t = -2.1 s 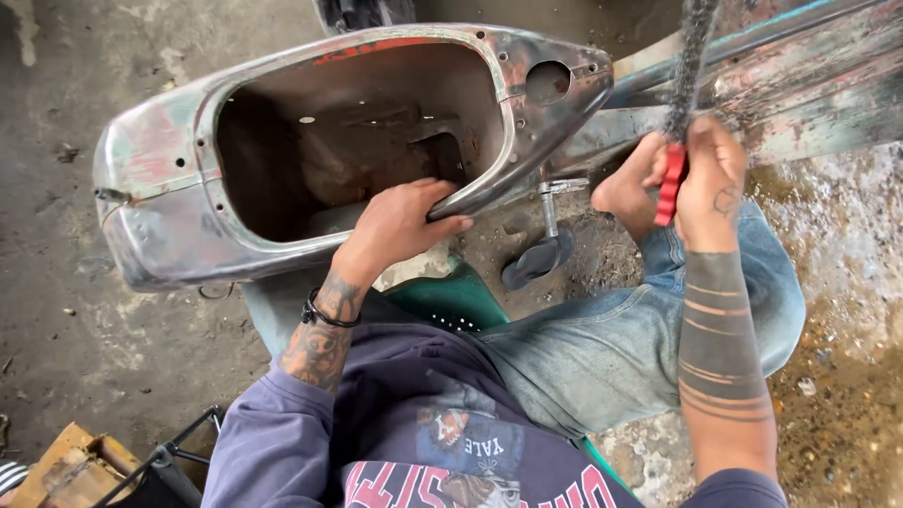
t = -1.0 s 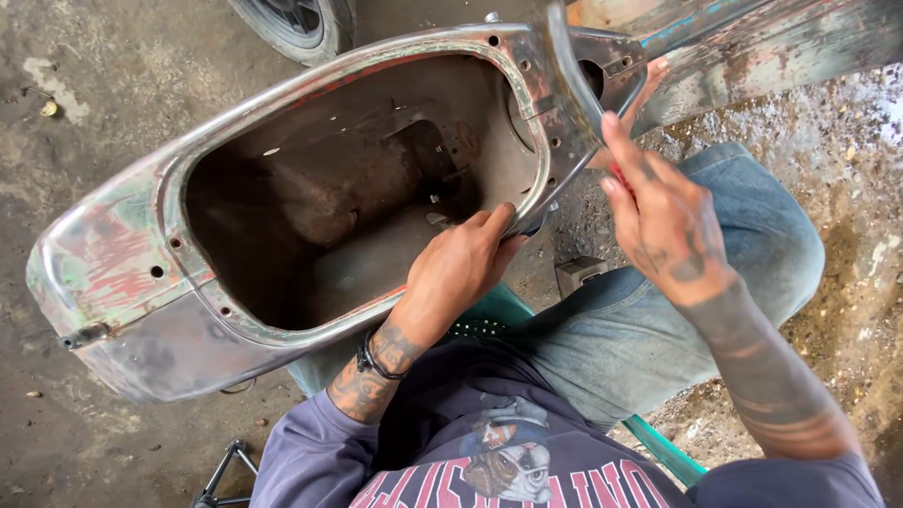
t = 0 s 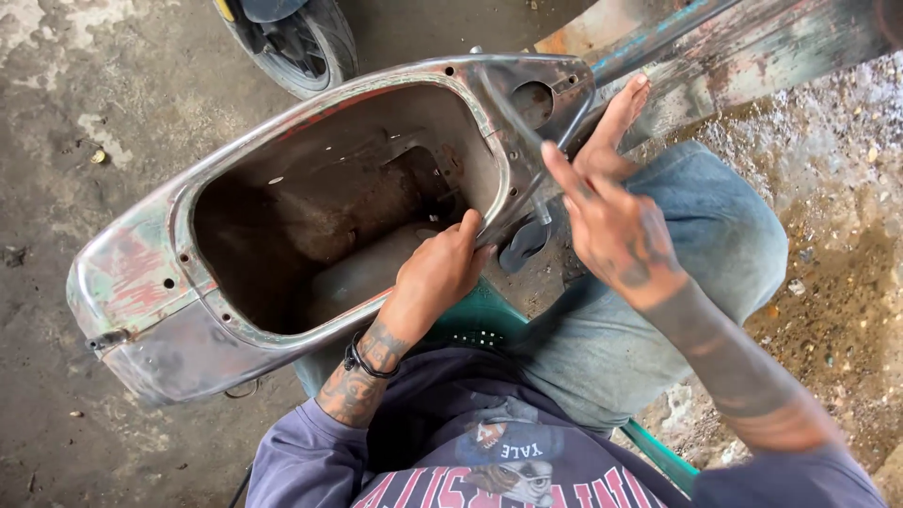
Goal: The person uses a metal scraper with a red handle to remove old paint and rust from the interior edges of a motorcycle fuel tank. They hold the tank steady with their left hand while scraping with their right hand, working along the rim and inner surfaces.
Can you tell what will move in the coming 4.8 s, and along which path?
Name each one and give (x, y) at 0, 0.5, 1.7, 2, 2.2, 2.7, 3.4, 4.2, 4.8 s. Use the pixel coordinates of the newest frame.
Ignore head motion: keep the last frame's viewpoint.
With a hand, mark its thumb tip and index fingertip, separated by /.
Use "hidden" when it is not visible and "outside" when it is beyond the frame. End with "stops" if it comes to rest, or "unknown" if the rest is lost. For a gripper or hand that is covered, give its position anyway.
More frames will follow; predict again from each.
wire brush with red handle: (533, 137) (541, 184) (549, 194) (509, 88) (548, 170) (517, 111) (529, 156) (537, 163) (535, 182)
right hand: (574, 208)/(550, 150) (564, 241)/(554, 184) (570, 259)/(559, 196) (534, 171)/(525, 98) (571, 232)/(562, 173) (556, 181)/(537, 122) (567, 213)/(545, 160) (577, 219)/(555, 168) (591, 239)/(558, 184)

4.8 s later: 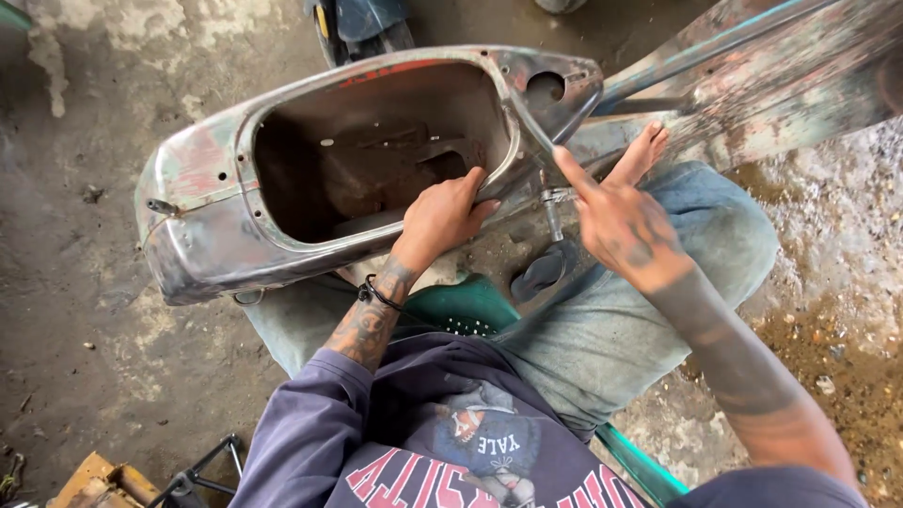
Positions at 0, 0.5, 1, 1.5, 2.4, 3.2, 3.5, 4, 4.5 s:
wire brush with red handle: (545, 141) (545, 84) (528, 56) (537, 88) (552, 123) (560, 157) (536, 89) (542, 88) (545, 103)
left hand: (494, 207)/(474, 188) (491, 196)/(477, 179) stops
right hand: (584, 206)/(564, 145) (567, 152)/(559, 90) (542, 121)/(539, 59) (545, 156)/(547, 103) (566, 188)/(562, 132) (572, 215)/(565, 156) (554, 161)/(548, 103) (556, 160)/(554, 100) (557, 170)/(556, 115)

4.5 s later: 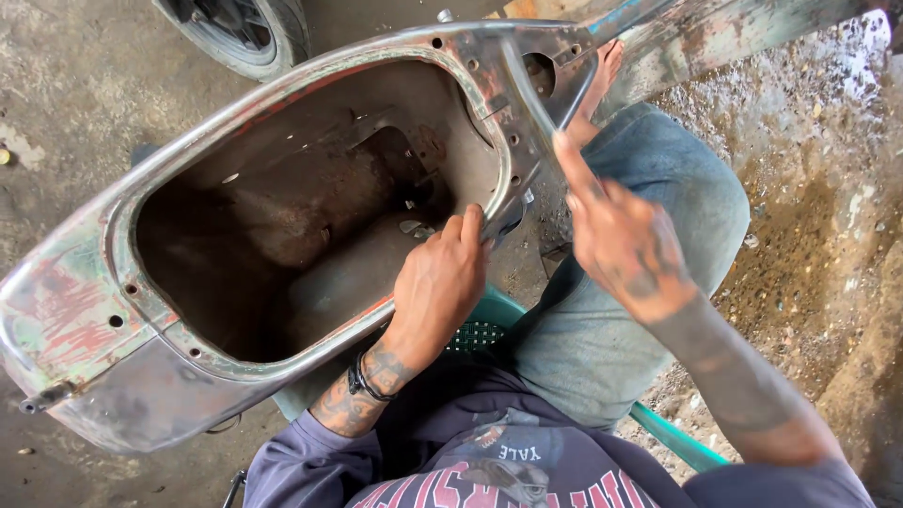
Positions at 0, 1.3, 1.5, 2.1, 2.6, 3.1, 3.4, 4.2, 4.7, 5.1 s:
wire brush with red handle: (546, 124) (533, 102) (556, 179) (552, 173) (554, 168) (549, 157) (530, 69) (551, 166) (559, 178) (548, 155)
right hand: (579, 207)/(566, 141) (561, 187)/(551, 117) (577, 246)/(571, 182) (570, 240)/(567, 174) (569, 237)/(572, 173) (565, 222)/(566, 154) (551, 155)/(551, 74) (575, 237)/(566, 173) (581, 247)/(572, 183) (576, 227)/(567, 161)

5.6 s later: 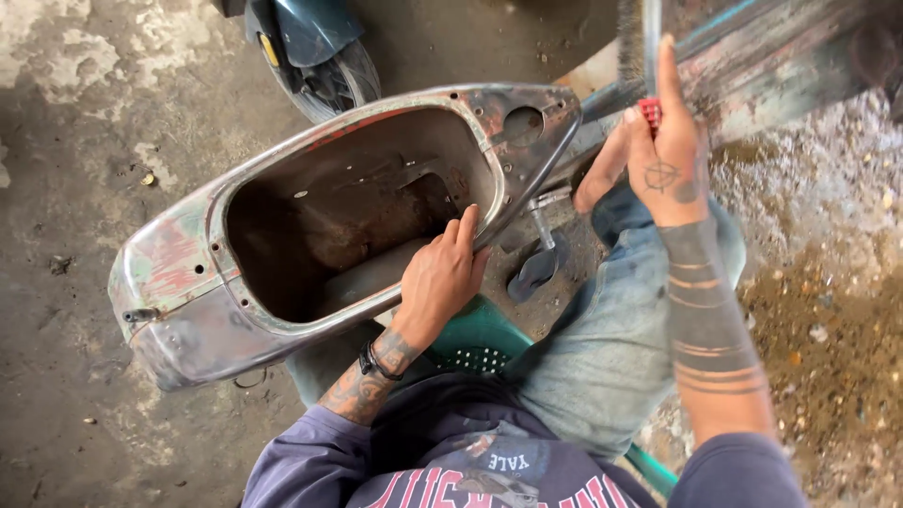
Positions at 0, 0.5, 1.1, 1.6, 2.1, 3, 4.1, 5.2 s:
wire brush with red handle: (650, 63) (659, 84) (640, 90) (631, 97) (586, 111) (579, 154) (551, 165) (538, 169)
left hand: (490, 252)/(473, 211) (529, 234)/(521, 167) (530, 251)/(519, 197) (532, 237)/(531, 170) (464, 277)/(463, 216) (445, 275)/(440, 238) stops
right hand: (629, 115)/(672, 56) (634, 135)/(680, 71) (633, 135)/(652, 85) (636, 134)/(630, 122) (625, 150)/(622, 129) (600, 214)/(592, 170) (590, 214)/(574, 170) (576, 217)/(557, 174)

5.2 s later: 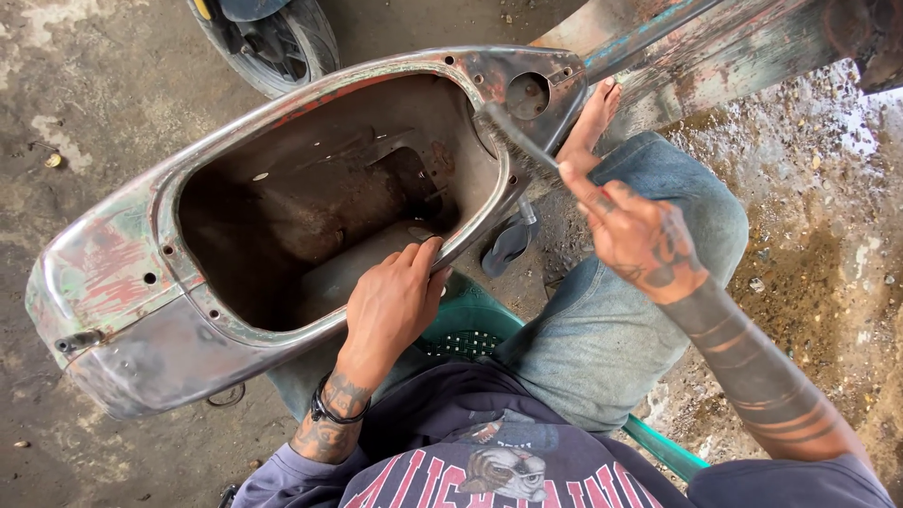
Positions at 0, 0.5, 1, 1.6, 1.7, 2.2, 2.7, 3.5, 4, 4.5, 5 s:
wire brush with red handle: (543, 157) (543, 141) (545, 123) (541, 161) (547, 165) (544, 149) (524, 116) (535, 152) (534, 138) stops
right hand: (586, 207)/(566, 162) (577, 200)/(562, 150) (575, 185)/(567, 142) (586, 210)/(556, 170) (590, 208)/(566, 168) (573, 190)/(553, 146) (557, 171)/(542, 123) (560, 210)/(548, 157) (561, 194)/(555, 140) (559, 198)/(551, 146) (560, 202)/(552, 146)

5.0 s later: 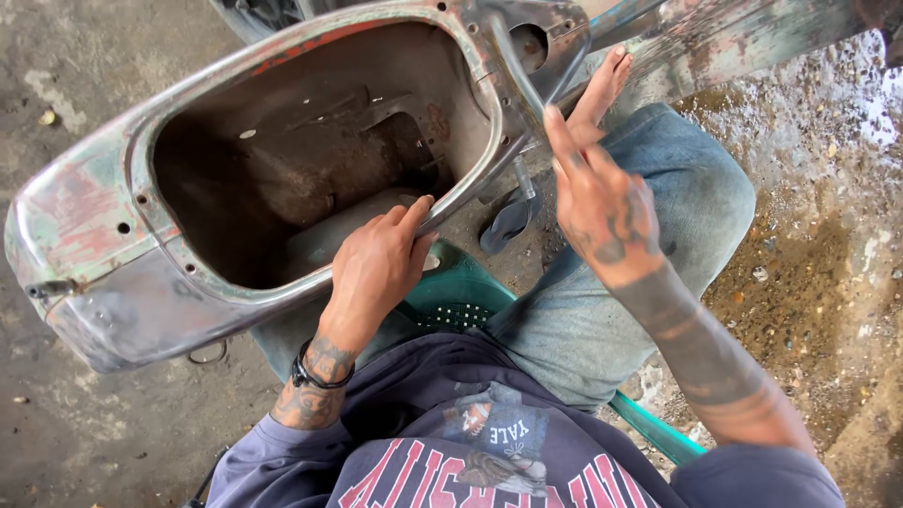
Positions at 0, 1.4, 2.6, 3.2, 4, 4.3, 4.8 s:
wire brush with red handle: (535, 100) (538, 127) (519, 52) (518, 86) (525, 42) (595, 37) (720, 53)
left hand: (433, 237)/(429, 197) (428, 239)/(426, 194) (426, 240)/(424, 197) (427, 240)/(423, 198) (430, 244)/(426, 202) (444, 236)/(427, 176) (520, 207)/(523, 130)
right hand: (558, 168)/(552, 106) (558, 197)/(552, 131) (542, 128)/(539, 58) (543, 156)/(538, 90) (545, 108)/(539, 45) (602, 65)/outside (711, 98)/(742, 49)

